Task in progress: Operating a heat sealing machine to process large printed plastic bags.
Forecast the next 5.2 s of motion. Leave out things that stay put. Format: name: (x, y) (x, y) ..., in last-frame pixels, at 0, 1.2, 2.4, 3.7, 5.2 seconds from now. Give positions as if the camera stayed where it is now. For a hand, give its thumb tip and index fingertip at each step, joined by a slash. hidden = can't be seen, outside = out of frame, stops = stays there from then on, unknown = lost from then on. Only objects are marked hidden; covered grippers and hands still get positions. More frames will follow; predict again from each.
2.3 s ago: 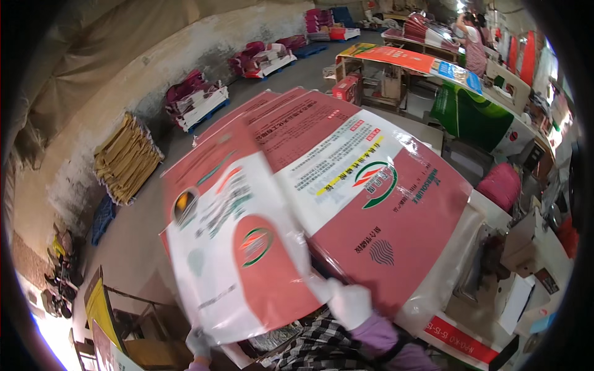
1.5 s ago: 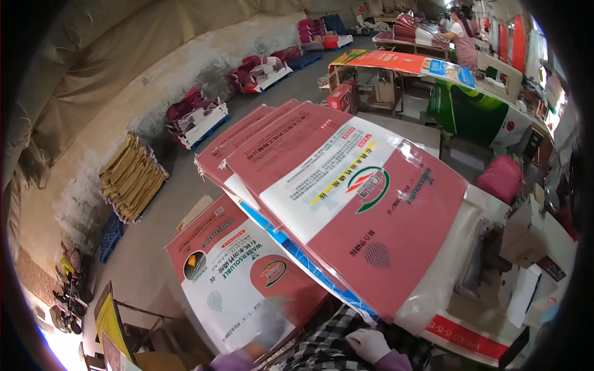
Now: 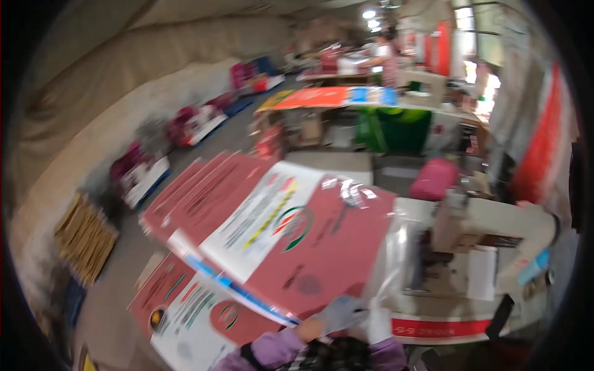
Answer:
red and white printed plastic bag: (283, 232) (296, 249) (311, 249) (371, 252) (407, 255)
left hand: (366, 314)/(368, 307) (264, 343)/(263, 337) (303, 175)/(306, 170) (361, 354)/(348, 356) (403, 339)/(398, 334)
right hand: (376, 297)/(370, 314) (331, 295)/(329, 295) (367, 330)/(367, 318) (380, 308)/(392, 299) (402, 294)/(414, 281)

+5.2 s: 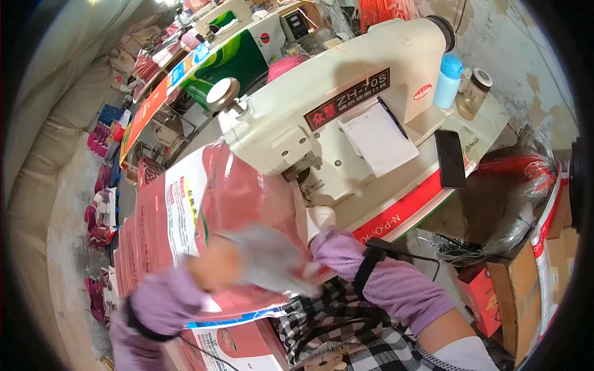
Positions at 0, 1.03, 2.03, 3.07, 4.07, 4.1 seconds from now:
red and white printed plastic bag: (221, 223) (214, 226) (196, 269) (199, 361) stops
red and white printed plastic bag: (193, 175) (193, 175) (193, 175) (193, 175) (181, 250) (181, 249)
left hand: (299, 298)/(293, 292) (137, 261)/(135, 242) (186, 342)/(184, 339) (268, 317)/(250, 308) (272, 259)/(272, 253) (270, 258)/(271, 253)
right hand: (302, 223)/(303, 201) (318, 259)/(310, 235) (243, 290)/(240, 273) (302, 344)/(303, 339) (261, 257)/(276, 260) (259, 254)/(275, 260)

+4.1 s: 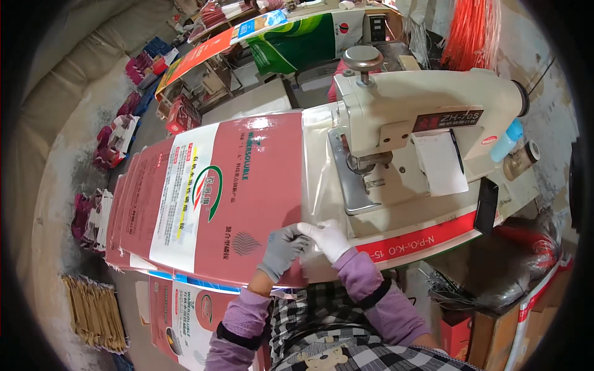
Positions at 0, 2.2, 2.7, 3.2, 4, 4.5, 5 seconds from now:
red and white printed plastic bag: (213, 197) (167, 273) (289, 214) (313, 202) (266, 209) (282, 220) (270, 203)
left hand: (308, 238)/(311, 234) (94, 222)/(81, 215) (325, 166)/(327, 163) (344, 195)/(344, 190) (334, 307)/(336, 303) (337, 333)/(333, 323) (350, 313)/(348, 306)
right hand: (300, 230)/(312, 241) (231, 342)/(226, 334) (396, 304)/(391, 291) (375, 292)/(374, 274) (338, 256)/(327, 246) (347, 300)/(357, 266) (350, 207)/(353, 193)

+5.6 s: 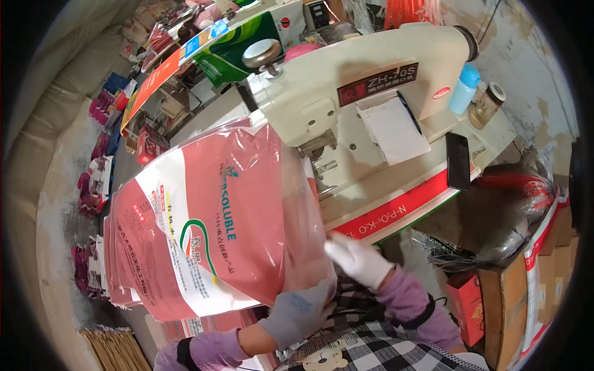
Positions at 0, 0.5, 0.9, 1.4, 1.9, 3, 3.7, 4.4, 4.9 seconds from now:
red and white printed plastic bag: (218, 232) (228, 221) (218, 215) (183, 194) (212, 227) (225, 206) (180, 274) (217, 343) (197, 338)
red and white printed plastic bag: (204, 212) (204, 212) (204, 212) (204, 212) (204, 212) (204, 212) (204, 212) (204, 212) (186, 218)
left hand: (337, 306)/(328, 291) (240, 236)/(242, 231) (262, 271)/(248, 217) (72, 191)/(72, 185) (297, 266)/(299, 242) (171, 276)/(166, 259) (200, 360)/(206, 358) outside (292, 235)/(284, 228)
right hand: (328, 248)/(332, 234) (317, 234)/(316, 199) (309, 205)/(310, 198) (286, 240)/(285, 237) (300, 309)/(301, 302) (297, 267)/(297, 258) (231, 257)/(235, 242) (262, 294)/(264, 295) (293, 314)/(295, 308)

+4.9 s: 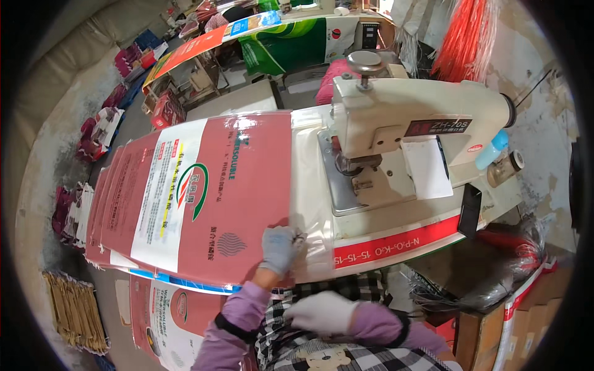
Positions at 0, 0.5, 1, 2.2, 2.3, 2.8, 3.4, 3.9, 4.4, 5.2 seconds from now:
red and white printed plastic bag: (204, 195) (202, 196) (206, 201) (199, 202) (188, 205) (187, 205) (182, 230) (176, 236) (192, 215) (319, 200)
left hand: (304, 240)/(297, 231) (282, 234)/(281, 231) (285, 236)/(284, 234) (276, 261)/(260, 231) (276, 262)/(259, 232) (254, 247)/(263, 255) (205, 339)/(201, 329) (201, 339)/(192, 327) (181, 146)/(186, 137) (327, 190)/(329, 184)
right hand: (295, 320)/(295, 314) (293, 232)/(301, 239) (287, 234)/(295, 242) (272, 260)/(272, 259) (270, 263)/(271, 262) (267, 273)/(262, 261) (311, 191)/(333, 174) (304, 190)/(305, 183) (303, 285)/(310, 265) (369, 290)/(369, 274)

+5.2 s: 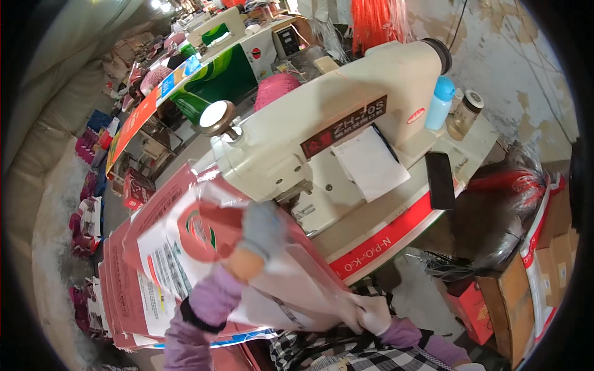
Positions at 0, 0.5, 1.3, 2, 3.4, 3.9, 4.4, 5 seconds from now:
red and white printed plastic bag: (241, 260) (184, 272) (208, 282) (209, 265) (223, 278) (197, 278) (180, 278) (168, 262)
left hand: (268, 229)/(269, 222) (273, 356)/(272, 356) (317, 356)/(313, 343) (286, 339)/(282, 331) (221, 295)/(219, 290) (135, 252)/(130, 233) outside (142, 329)/(134, 319)
right hand: (346, 306)/(339, 292) (259, 296)/(253, 290) (317, 328)/(311, 297) (289, 252)/(286, 226) (301, 270)/(295, 240) (284, 257)/(284, 227) (294, 298)/(294, 286) (220, 318)/(223, 312)

